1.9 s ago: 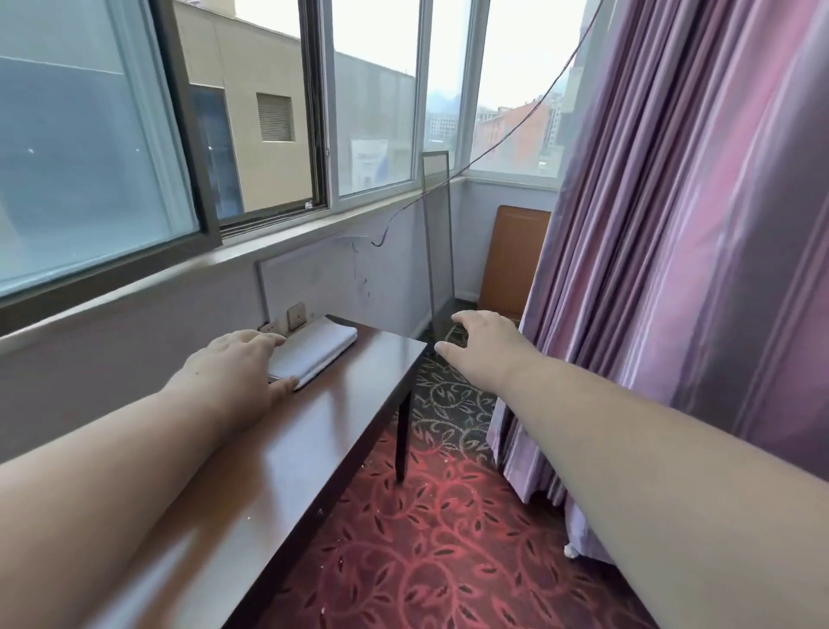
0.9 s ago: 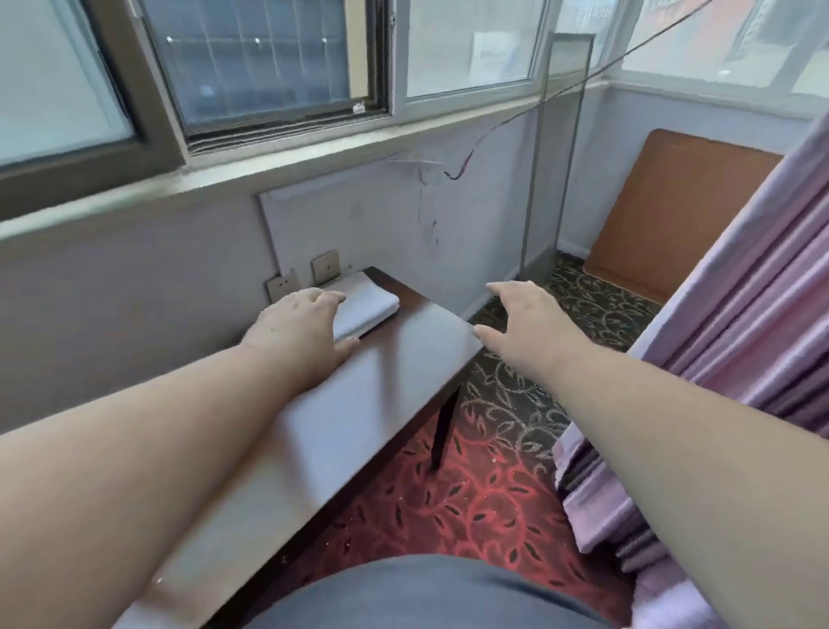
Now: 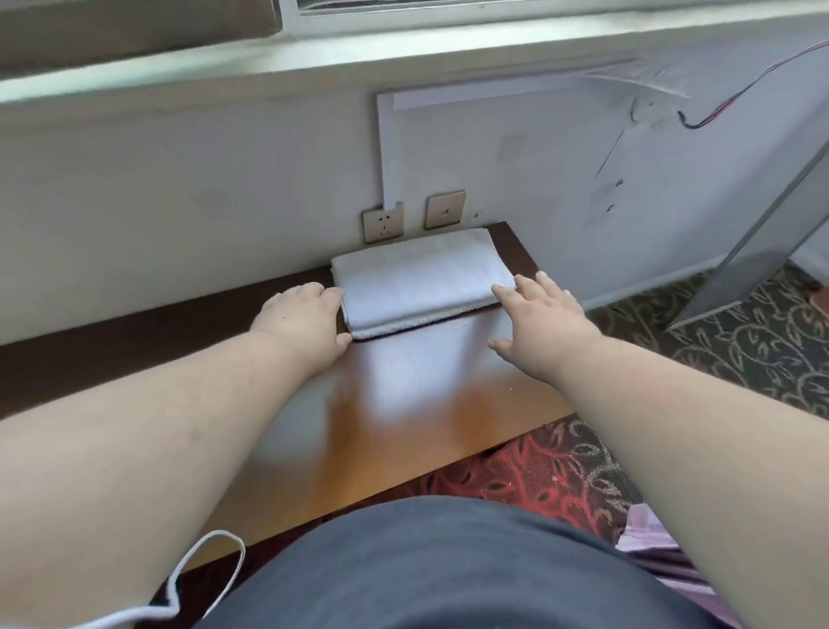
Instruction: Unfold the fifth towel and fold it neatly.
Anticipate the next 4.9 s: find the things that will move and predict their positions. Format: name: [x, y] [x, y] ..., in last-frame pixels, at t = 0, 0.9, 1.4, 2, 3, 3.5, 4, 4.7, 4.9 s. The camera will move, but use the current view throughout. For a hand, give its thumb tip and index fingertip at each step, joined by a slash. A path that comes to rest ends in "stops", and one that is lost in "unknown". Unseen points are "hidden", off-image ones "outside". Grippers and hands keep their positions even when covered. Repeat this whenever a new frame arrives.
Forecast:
folded white towel: [421, 280] [421, 280] [421, 271] [416, 262] [222, 312] outside outside hidden hidden
left hand: [352, 329]/[339, 286] [402, 320]/[392, 288] [363, 316]/[375, 289] [349, 286]/[360, 268] [64, 374]/[62, 370] outside unknown
right hand: [490, 335]/[498, 279] [460, 323]/[455, 279] [475, 298]/[459, 259] [471, 257]/[463, 255] [304, 251]/[302, 249] [82, 367]/[75, 368] outside outside outside

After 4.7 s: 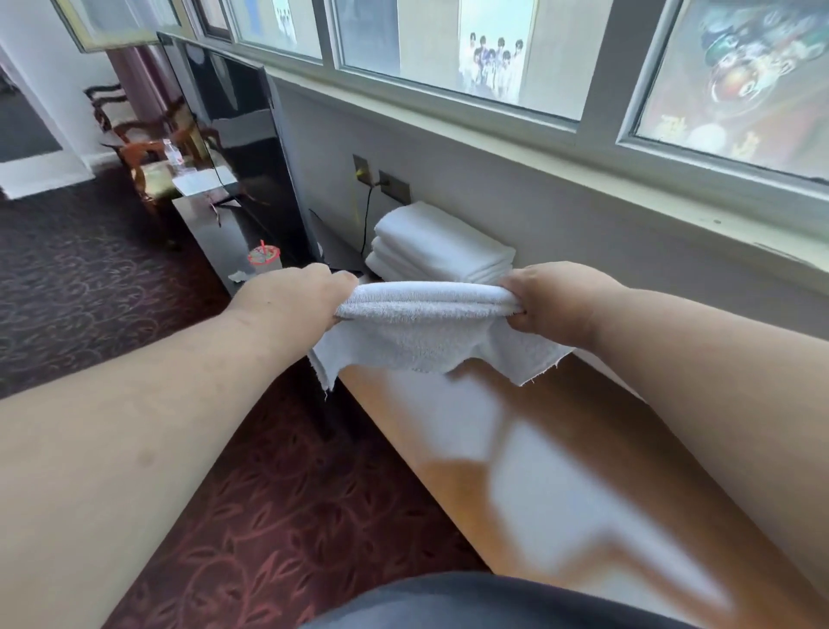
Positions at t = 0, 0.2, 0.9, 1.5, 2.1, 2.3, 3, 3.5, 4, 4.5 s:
folded white towel: [425, 322] [422, 273] [440, 190] [447, 172] [450, 183] [446, 196] [437, 234] [441, 240] [439, 239] [448, 250]
left hand: [319, 305]/[339, 286] [325, 252]/[338, 244] [378, 164]/[392, 155] [389, 148]/[411, 134] [395, 157]/[424, 151] [394, 172]/[421, 166] [386, 224]/[387, 216] [385, 209]/[393, 219] [411, 188]/[410, 208] [420, 199]/[412, 201]
right hand: [514, 315]/[511, 309] [500, 267]/[495, 262] [497, 192]/[499, 189] [492, 172]/[494, 164] [493, 188]/[494, 176] [480, 204]/[486, 193] [419, 263]/[449, 243] [382, 241]/[398, 204] [380, 226]/[389, 195] [403, 246]/[399, 206]

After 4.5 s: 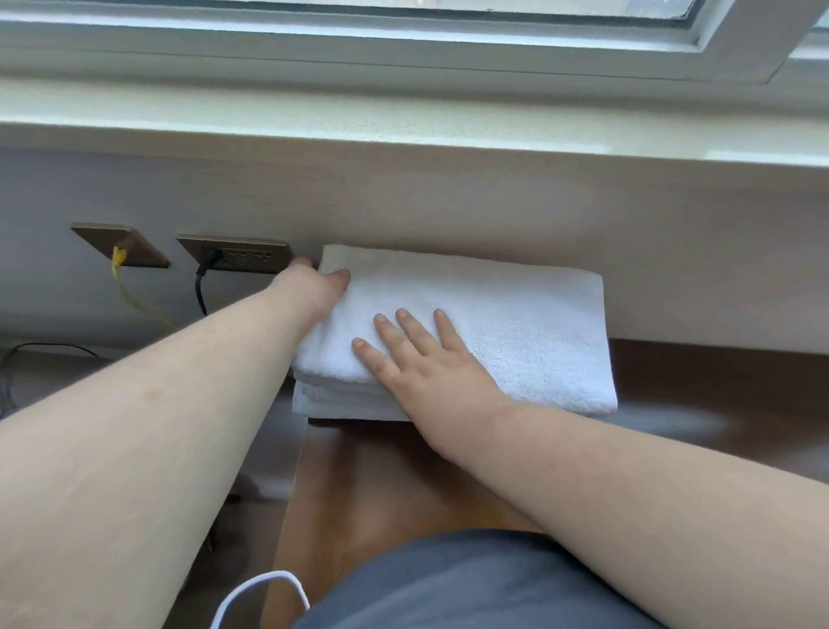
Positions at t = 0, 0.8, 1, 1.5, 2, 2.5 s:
folded white towel: [456, 327] [440, 316] [440, 311] [442, 313] [455, 316] [455, 316]
left hand: [344, 269]/[311, 270] [529, 350]/[537, 310] [530, 347]/[537, 300] [546, 374]/[567, 329] [434, 297]/[418, 260] [397, 302]/[379, 262]
right hand: [421, 392]/[363, 329] [586, 343]/[596, 354] [623, 300]/[537, 300] [568, 294]/[564, 280] [595, 271]/[616, 225] [513, 311]/[542, 272]

